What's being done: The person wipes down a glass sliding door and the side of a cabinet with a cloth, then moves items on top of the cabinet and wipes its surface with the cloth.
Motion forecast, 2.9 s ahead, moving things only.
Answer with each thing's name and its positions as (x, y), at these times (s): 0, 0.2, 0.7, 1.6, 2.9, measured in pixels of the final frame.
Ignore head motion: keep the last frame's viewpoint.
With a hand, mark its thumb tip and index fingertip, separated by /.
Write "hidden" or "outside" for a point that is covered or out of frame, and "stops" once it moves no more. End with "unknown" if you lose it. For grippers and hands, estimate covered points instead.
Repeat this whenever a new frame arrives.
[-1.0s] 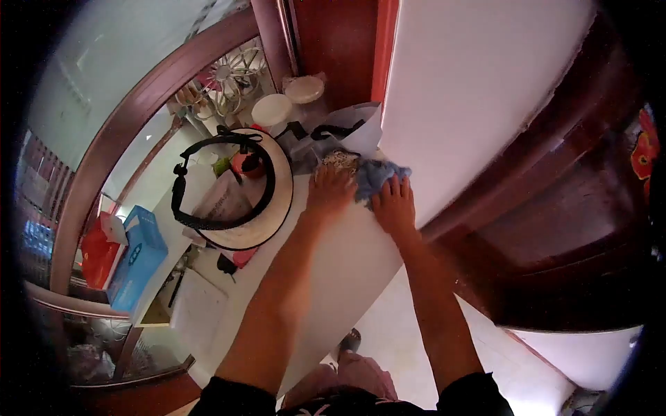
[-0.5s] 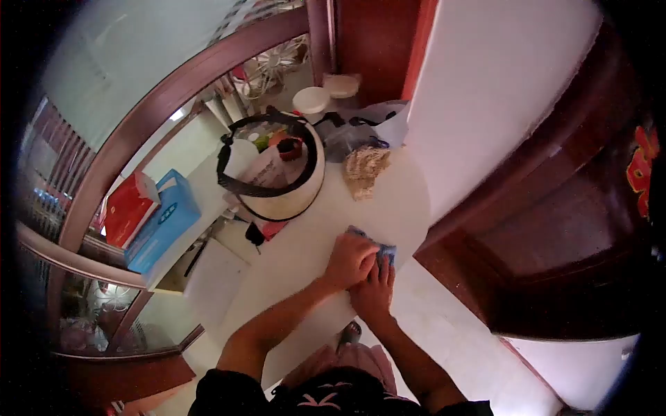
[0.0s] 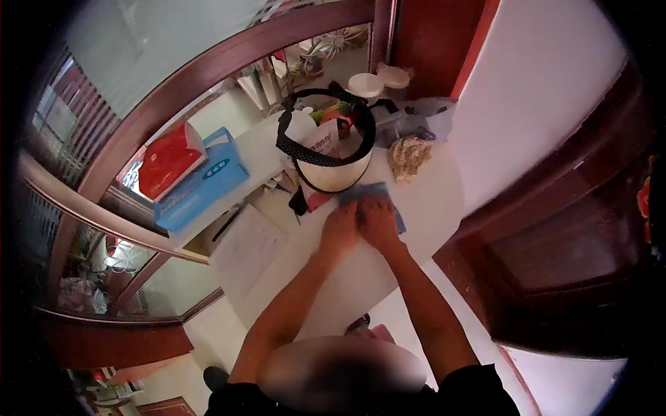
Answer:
blue cloth: (371, 205) (361, 224) (325, 226) (383, 165) (300, 339)
left hand: (354, 222)/(355, 206) (333, 241)/(334, 226) (305, 260)/(305, 244) (362, 245)/(362, 225) (264, 346)/(268, 338)
right hand: (358, 220)/(357, 206) (354, 240)/(345, 224) (320, 236)/(315, 218) (375, 174)/(379, 157) (301, 353)/(298, 340)

